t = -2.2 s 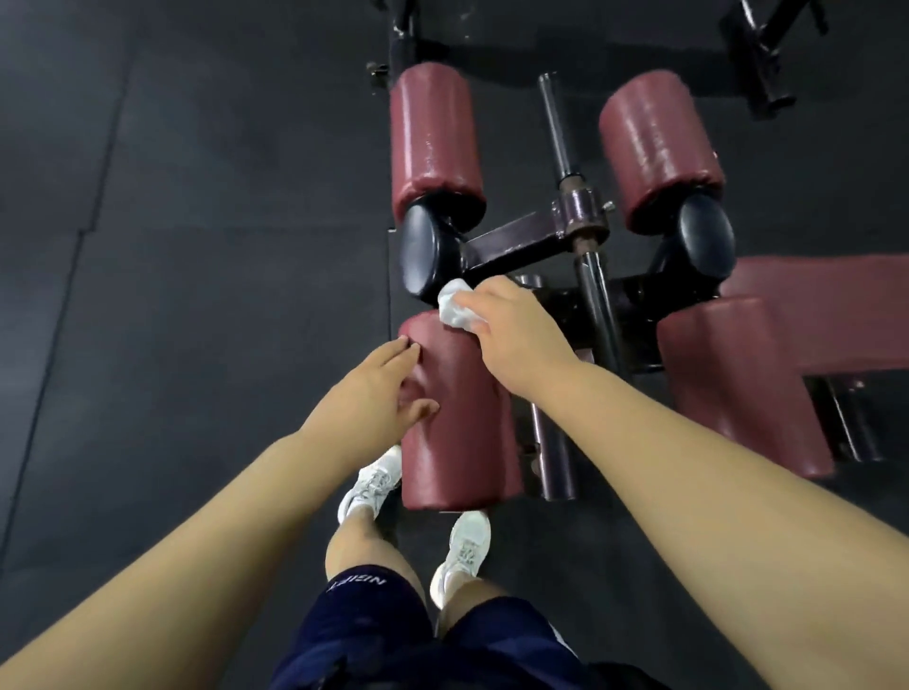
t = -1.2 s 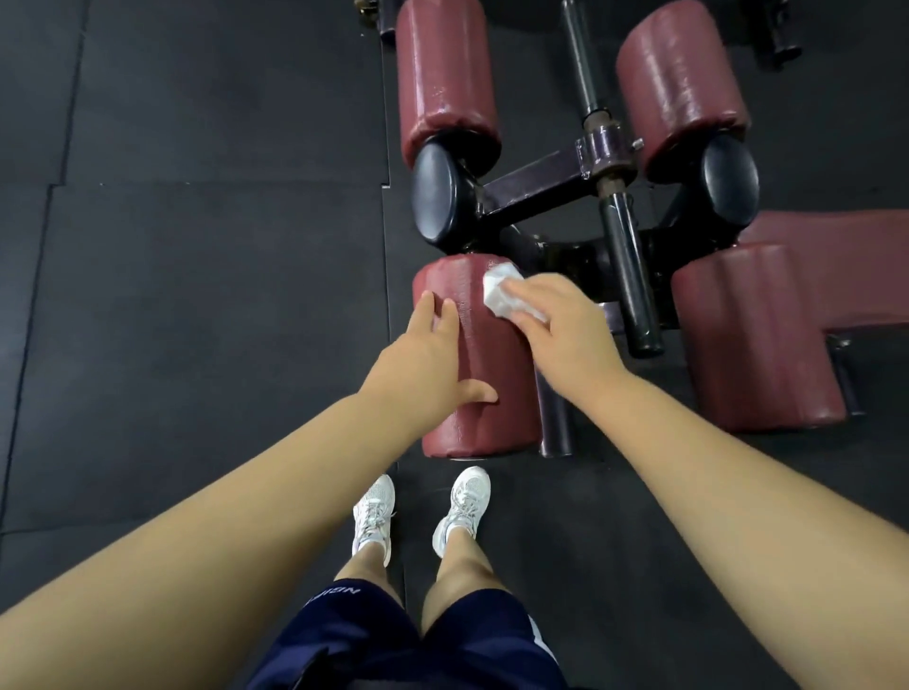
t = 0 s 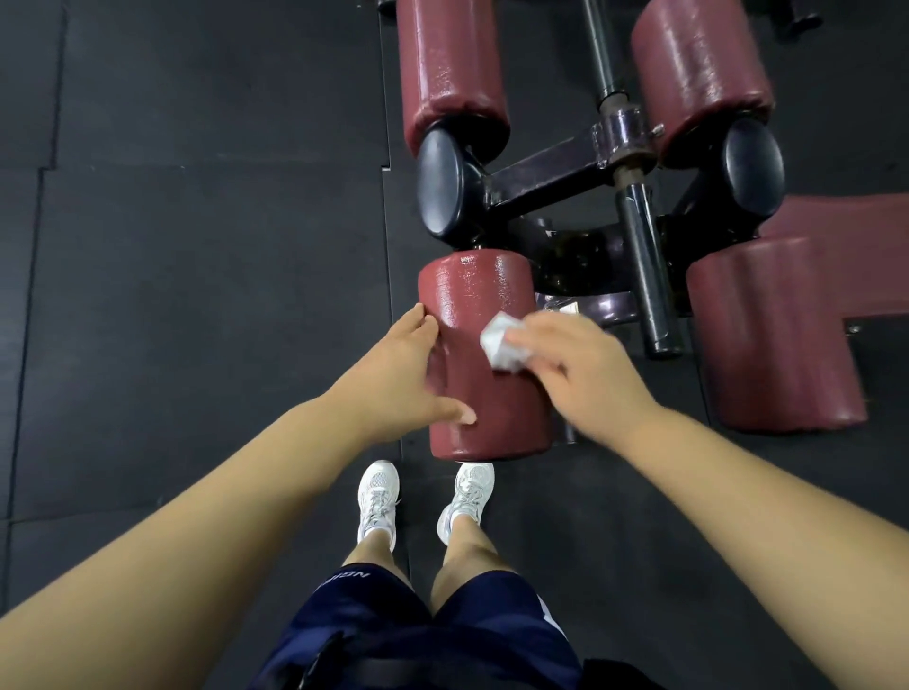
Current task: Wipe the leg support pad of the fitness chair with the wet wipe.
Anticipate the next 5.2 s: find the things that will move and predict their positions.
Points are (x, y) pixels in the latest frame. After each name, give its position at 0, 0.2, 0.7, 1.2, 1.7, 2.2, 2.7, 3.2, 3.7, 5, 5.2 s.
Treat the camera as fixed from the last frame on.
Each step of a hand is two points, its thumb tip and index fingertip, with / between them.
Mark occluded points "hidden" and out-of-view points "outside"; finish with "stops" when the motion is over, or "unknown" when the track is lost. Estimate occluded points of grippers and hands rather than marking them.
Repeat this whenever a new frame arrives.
white wet wipe: (503, 343) (509, 239) (512, 392) (506, 277) (505, 265) (502, 398) (513, 252) (497, 336) (511, 338) (508, 226) (494, 265)
left hand: (481, 417)/(440, 310) (532, 411)/(468, 300) (469, 422)/(435, 312) (502, 425)/(456, 315) (514, 426)/(468, 337) (477, 442)/(448, 335) (516, 432)/(461, 302) (496, 428)/(445, 309) (501, 425)/(441, 303) (505, 411)/(452, 284) (481, 423)/(433, 299)
right hand: (533, 352)/(509, 335) (526, 262)/(506, 255) (533, 401)/(513, 387) (521, 299)/(508, 276) (524, 289)/(509, 269) (525, 409)/(504, 394) (521, 279)/(509, 255) (518, 350)/(503, 329) (522, 362)/(513, 335) (514, 243)/(502, 220) (503, 287)/(492, 264)

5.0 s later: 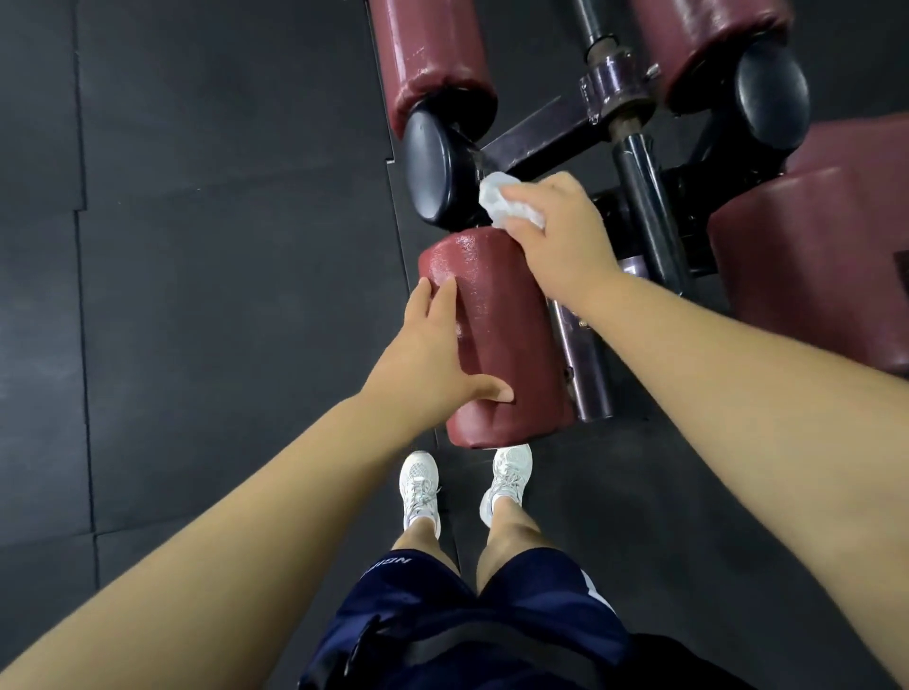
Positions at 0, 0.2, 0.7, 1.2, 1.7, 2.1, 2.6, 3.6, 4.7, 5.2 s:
white wet wipe: (501, 199) (489, 241) (512, 384) (660, 425) outside (888, 312) (840, 146) (862, 175) (873, 241) (847, 161)
maroon leg roller pad: (807, 267) (807, 267) (807, 267) (807, 267) (807, 267) (807, 267) (823, 292) (821, 279) (809, 280) (818, 279)
left hand: (516, 390)/(449, 267) (493, 405)/(434, 285) (463, 386)/(450, 331) (568, 410)/(575, 345) (813, 427)/(785, 368) (824, 338)/(789, 289) (821, 269)/(779, 191) (867, 314)/(800, 234) (825, 312)/(772, 267) (853, 307)/(782, 271)
right hand: (509, 216)/(494, 193) (502, 263)/(488, 241) (535, 408)/(509, 388) (644, 437)/(642, 404) outside/(898, 408) outside/(894, 313) (880, 152)/(842, 156) (888, 187)/(856, 176) (892, 253)/(865, 248) (855, 174)/(833, 175)

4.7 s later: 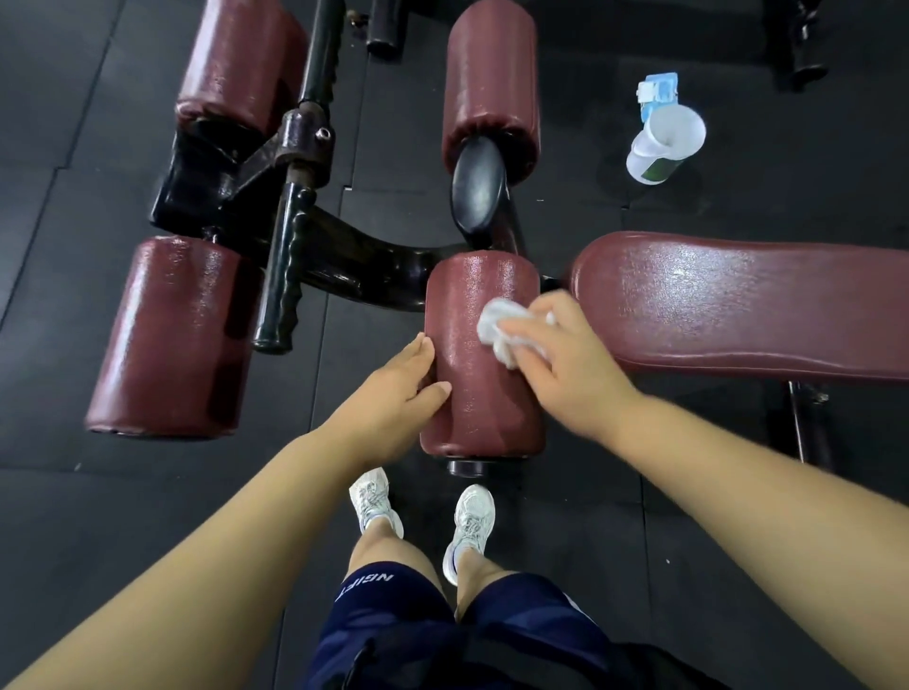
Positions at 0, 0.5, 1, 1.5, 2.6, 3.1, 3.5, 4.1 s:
white wet wipe: (503, 327) (506, 252) (517, 407) (522, 290) (513, 390) (515, 309) (511, 334) (525, 411)
left hand: (446, 383)/(436, 333) (464, 383)/(440, 338) (476, 356)/(464, 339) (449, 374)/(438, 388) (472, 366)/(465, 334) (453, 367)/(463, 360) (472, 372)/(451, 319) (487, 358)/(477, 306)
right hand: (515, 342)/(498, 332) (508, 265)/(503, 263) (523, 435)/(505, 407) (515, 311)/(511, 309) (518, 402)/(505, 382) (511, 338)/(504, 335) (515, 354)/(508, 340) (528, 437)/(511, 408)

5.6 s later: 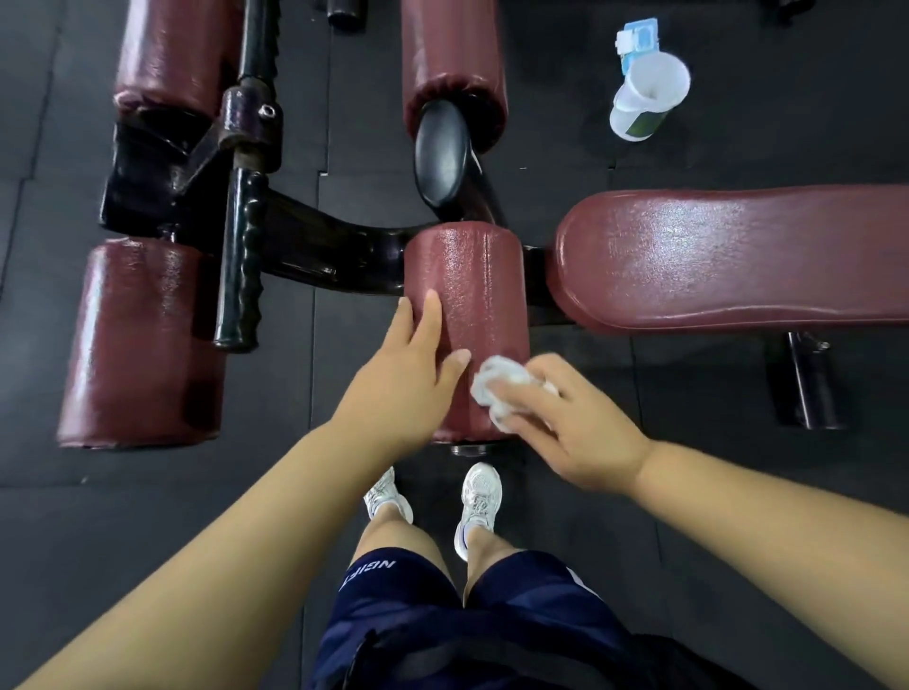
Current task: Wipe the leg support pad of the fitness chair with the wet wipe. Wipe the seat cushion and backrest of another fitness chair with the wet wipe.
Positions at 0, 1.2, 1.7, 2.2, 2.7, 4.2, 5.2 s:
white wet wipe: (498, 386) (483, 237) (500, 347) (499, 319) (551, 368) outside outside
left hand: (465, 345)/(434, 280) (410, 346)/(417, 334) (432, 328)/(416, 295) (413, 343)/(401, 313) (374, 414)/(362, 373) outside outside
right hand: (502, 410)/(486, 381) (481, 226)/(474, 218) (498, 347)/(485, 328) (495, 321)/(483, 309) (520, 360)/(502, 339) outside outside

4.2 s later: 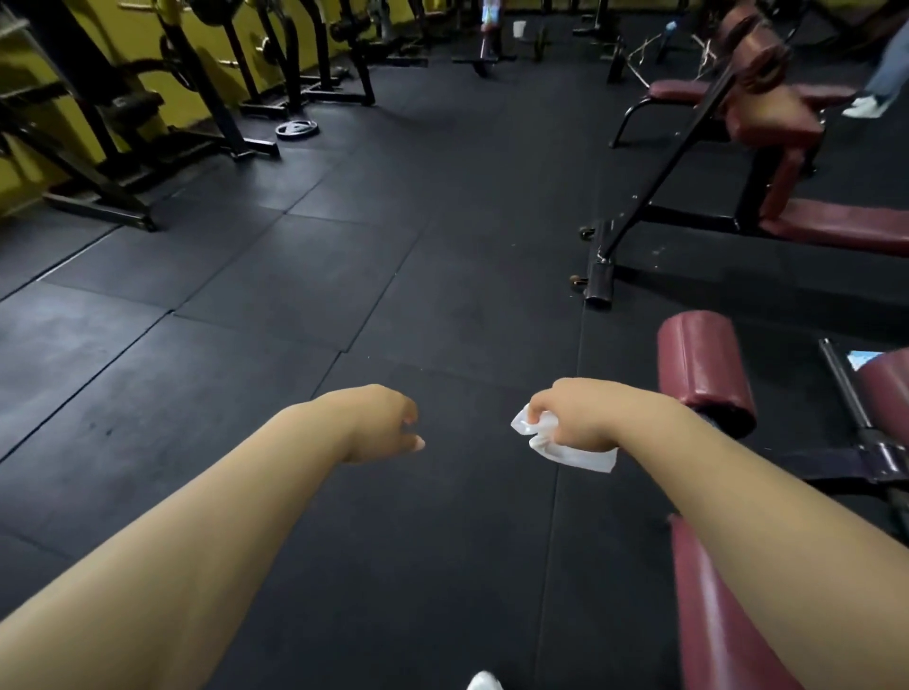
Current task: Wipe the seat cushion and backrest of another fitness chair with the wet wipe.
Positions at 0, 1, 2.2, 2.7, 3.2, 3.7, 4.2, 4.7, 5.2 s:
white wet wipe: (557, 442) (638, 279) (861, 181) outside outside outside outside outside outside
left hand: (421, 438)/(410, 420) (551, 235)/(553, 235) (786, 151)/(784, 158) (883, 143)/(875, 150) outside outside outside outside outside
right hand: (547, 422)/(526, 416) (630, 264)/(639, 267) (866, 185)/(866, 172) outside outside outside outside outside outside

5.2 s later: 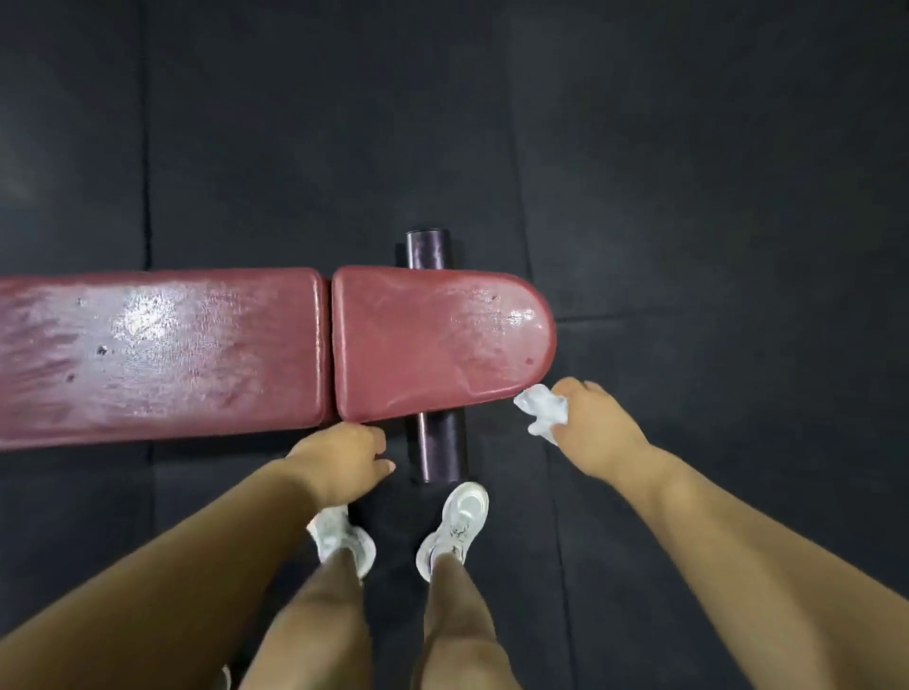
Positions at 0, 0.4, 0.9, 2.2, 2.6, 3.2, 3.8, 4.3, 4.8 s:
white wet wipe: (541, 410) (506, 339) (478, 357) (515, 295) (384, 310) (345, 296) (380, 323) (441, 329) (413, 375)
left hand: (390, 461)/(373, 464) (405, 394)/(397, 360) (406, 378)/(391, 351) (389, 359)/(384, 325) (370, 363)/(365, 331) (319, 355)/(320, 326) stops
right hand: (548, 424)/(549, 402) (521, 360)/(516, 326) (475, 378)/(473, 366) (515, 302)/(517, 290) (397, 313)/(389, 308) (348, 298)/(347, 309) (393, 330)/(386, 330) (445, 334)/(441, 333) (428, 389)/(421, 381)

